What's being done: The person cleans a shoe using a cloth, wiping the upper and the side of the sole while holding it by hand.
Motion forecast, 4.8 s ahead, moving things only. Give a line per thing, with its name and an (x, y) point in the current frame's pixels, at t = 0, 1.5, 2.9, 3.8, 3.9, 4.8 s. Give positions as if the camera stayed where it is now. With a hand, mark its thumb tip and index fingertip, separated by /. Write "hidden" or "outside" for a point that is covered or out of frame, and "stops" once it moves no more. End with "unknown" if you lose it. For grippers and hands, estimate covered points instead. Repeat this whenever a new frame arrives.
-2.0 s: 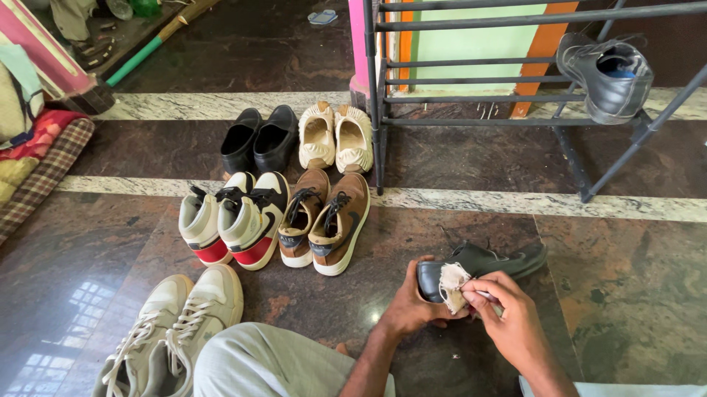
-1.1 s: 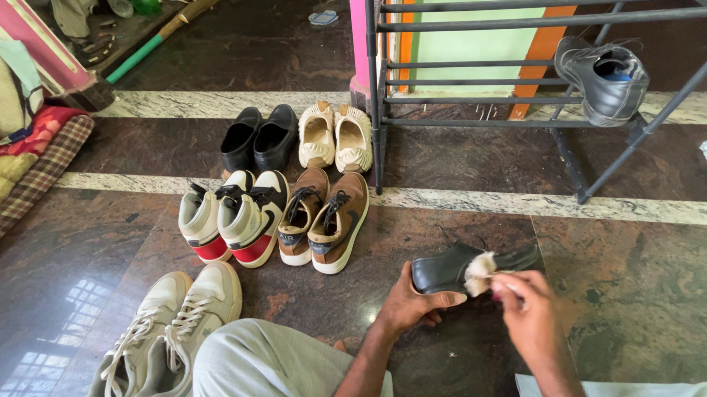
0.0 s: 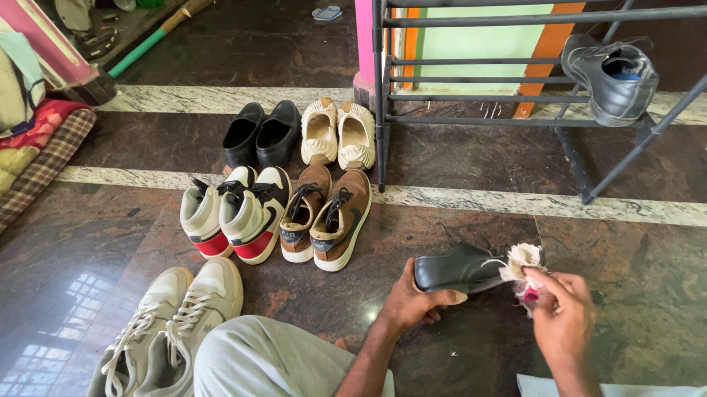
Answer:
black leather lace-up shoe: (473, 269) (475, 270) (488, 270) (491, 272) (488, 269) (470, 268)
white and pink cloth: (524, 270) (486, 287) (451, 285) (439, 289) (453, 283) (473, 292)
left hand: (458, 296)/(418, 261) (463, 307)/(432, 259) (462, 319)/(423, 269) (459, 318)/(421, 264) (464, 318)/(417, 266) (461, 310)/(436, 276)
right hand: (544, 293)/(532, 269) (491, 291)/(488, 284) (455, 293)/(463, 275) (443, 295)/(447, 277) (462, 292)/(464, 273) (476, 286)/(480, 271)

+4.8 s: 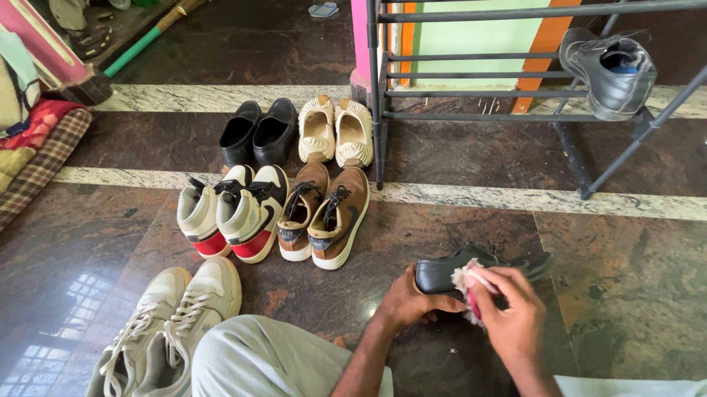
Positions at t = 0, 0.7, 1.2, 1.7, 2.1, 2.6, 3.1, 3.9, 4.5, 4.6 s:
black leather lace-up shoe: (470, 265) (477, 274) (471, 284) (484, 313) (495, 307) (478, 295) (476, 285) (472, 273) (470, 264) (465, 264)
white and pink cloth: (473, 289) (513, 291) (493, 290) (530, 286) (593, 273) (496, 275) (505, 276) (549, 280) (472, 281) (485, 280)
left hand: (461, 307)/(435, 273) (463, 299)/(425, 273) (456, 318)/(431, 267) (449, 337)/(449, 278) (459, 329)/(443, 280) (460, 315)/(440, 277) (460, 301)/(434, 272) (452, 279)/(425, 271) (444, 270)/(424, 278) (445, 270)/(422, 277)
right hand: (475, 283)/(479, 267) (519, 276)/(524, 262) (489, 276)/(493, 262) (543, 273)/(552, 268) (621, 275)/(653, 278) (495, 278)/(497, 267) (501, 278)/(501, 265) (540, 276)/(544, 265) (470, 290)/(469, 274) (482, 289)/(479, 275)

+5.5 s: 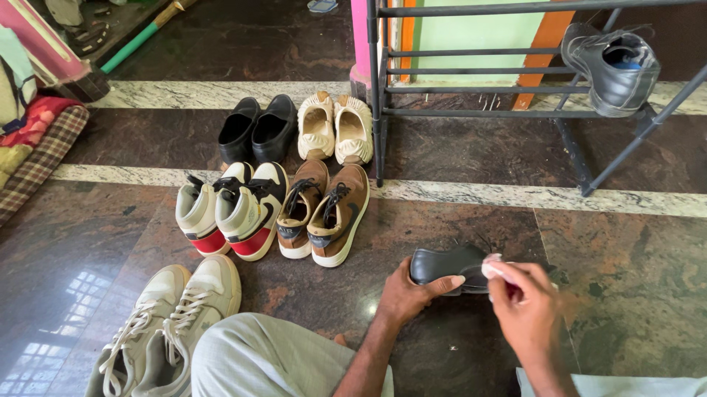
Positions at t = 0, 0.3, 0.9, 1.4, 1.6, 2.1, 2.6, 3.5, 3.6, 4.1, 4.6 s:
black leather lace-up shoe: (468, 268) (474, 273) (465, 275) (471, 297) (474, 301) (471, 308) (470, 311) (467, 316) (468, 317) (463, 312) (447, 296)
white and pink cloth: (497, 271) (545, 282) (484, 279) (520, 300) (534, 299) (496, 300) (520, 296) (486, 301) (481, 300) (488, 299) (467, 298)
left hand: (458, 281)/(427, 269) (461, 285)/(424, 264) (458, 298)/(422, 264) (442, 312)/(421, 262) (436, 313)/(420, 259) (470, 322)/(467, 286) (465, 280)/(457, 273) (475, 303)/(450, 285) (472, 297)/(450, 283) (460, 288)/(450, 266) (447, 278)/(433, 255)
right hand: (496, 278)/(494, 262) (537, 275)/(539, 263) (475, 280)/(475, 265) (520, 288)/(522, 278) (542, 288)/(542, 279) (493, 288)/(492, 277) (529, 275)/(532, 264) (480, 293)/(480, 277) (476, 295)/(475, 280) (488, 299)/(496, 280) (459, 300)/(469, 295)

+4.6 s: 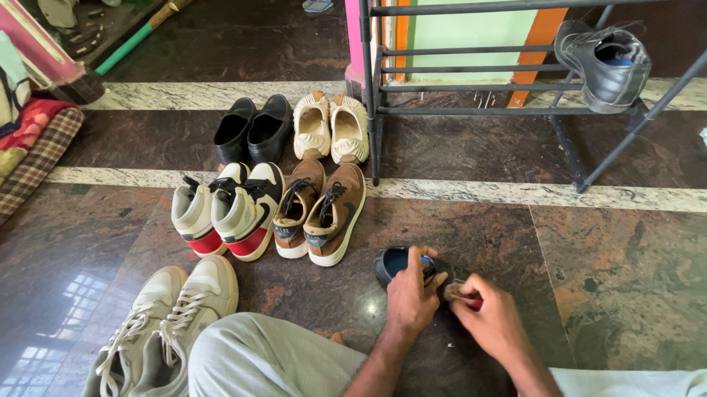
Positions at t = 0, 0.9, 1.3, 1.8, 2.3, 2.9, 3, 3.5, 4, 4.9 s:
black leather lace-up shoe: (442, 293) (448, 301) (450, 299) (443, 302) (448, 320) (415, 277) (414, 277) (445, 326) (448, 319) (456, 326)
white and pink cloth: (462, 296) (479, 287) (496, 307) (479, 301) (474, 294) (469, 314) (469, 315) (472, 294) (496, 281) (491, 309)
left hand: (442, 275)/(428, 252) (454, 280)/(426, 263) (420, 255)/(416, 262) (422, 257)/(405, 254) (449, 270)/(439, 273) (384, 243)/(378, 252) (381, 241)/(377, 248) (449, 265)/(449, 286) (434, 257)/(437, 274) (430, 269)/(410, 245)
right hand: (455, 297)/(464, 292) (469, 285)/(471, 271) (487, 286)/(486, 279) (467, 292)/(467, 278) (467, 283)/(466, 273) (455, 319)/(475, 321) (457, 314)/(469, 317) (467, 283)/(463, 275) (500, 267)/(503, 262) (489, 288)/(487, 291)

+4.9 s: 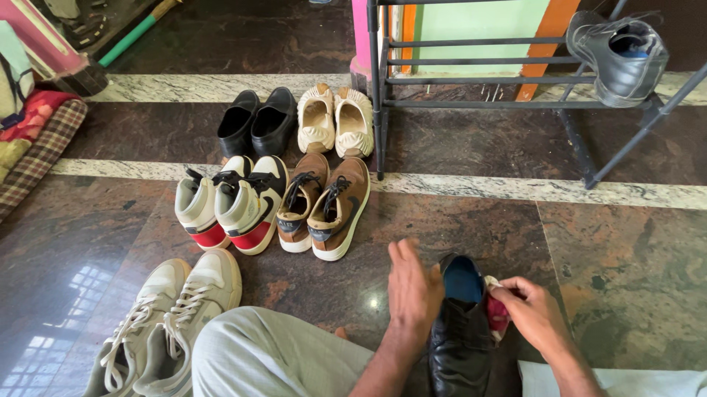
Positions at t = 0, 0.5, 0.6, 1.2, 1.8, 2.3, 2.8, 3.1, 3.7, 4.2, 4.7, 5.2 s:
black leather lace-up shoe: (461, 325) (458, 330) (454, 323) (444, 322) (448, 316) (449, 310) (441, 313) (440, 311) (437, 307) (441, 308) (449, 310) (458, 315)
white and pink cloth: (496, 309) (494, 294) (492, 292) (494, 295) (492, 291) (503, 284) (469, 319) (473, 307) (463, 331) (485, 296) (486, 320) (510, 302)
left hand: (435, 268)/(415, 243) (487, 327)/(472, 300) (481, 313)/(469, 291) (481, 327)/(450, 282) (477, 319)/(444, 246) (475, 318)/(443, 242) (453, 276)/(439, 280) (449, 275)/(432, 286) (442, 266)/(426, 284) (446, 267)/(430, 283) (460, 279)/(434, 281) (473, 296)/(454, 290)
right hand: (494, 288)/(493, 290) (496, 280)/(497, 275) (493, 283)/(493, 274) (485, 289)/(485, 277) (485, 286)/(486, 276) (495, 278)/(497, 265) (463, 308)/(462, 303) (463, 301)/(463, 294) (457, 324)/(455, 321) (482, 284)/(484, 276) (486, 297)/(484, 305) (517, 280)/(516, 280)

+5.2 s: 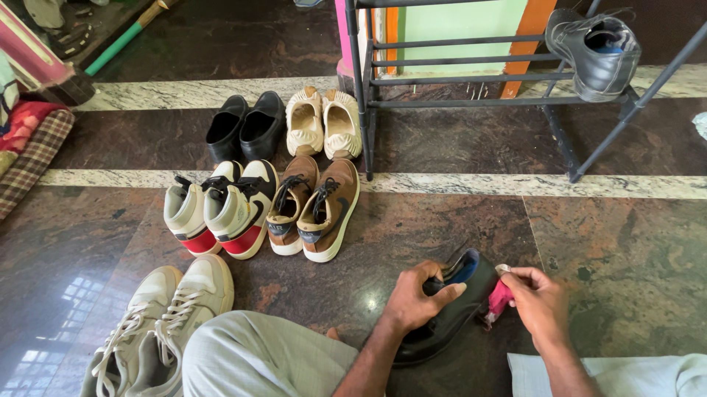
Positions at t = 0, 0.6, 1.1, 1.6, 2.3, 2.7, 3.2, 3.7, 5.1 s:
black leather lace-up shoe: (447, 309) (440, 299) (438, 305) (438, 309) (436, 293) (435, 293) (437, 295) (439, 296) (430, 280)
white and pink cloth: (499, 296) (472, 303) (495, 290) (488, 285) (478, 275) (499, 277) (497, 285) (471, 276) (445, 293)
left hand: (461, 290)/(443, 285) (446, 271)/(422, 276) (457, 285)/(439, 284) (469, 328)/(452, 310) (448, 331)/(443, 258) (445, 326)/(445, 268) (446, 329)/(447, 270) (449, 334)/(447, 277) (422, 250)/(401, 252)
right hand: (505, 274)/(505, 274) (473, 284)/(472, 283) (502, 271)/(497, 266) (503, 280)/(492, 281) (472, 271)/(471, 260) (489, 269)/(492, 261) (497, 279)/(492, 282) (460, 277)/(461, 265) (433, 295)/(431, 287)

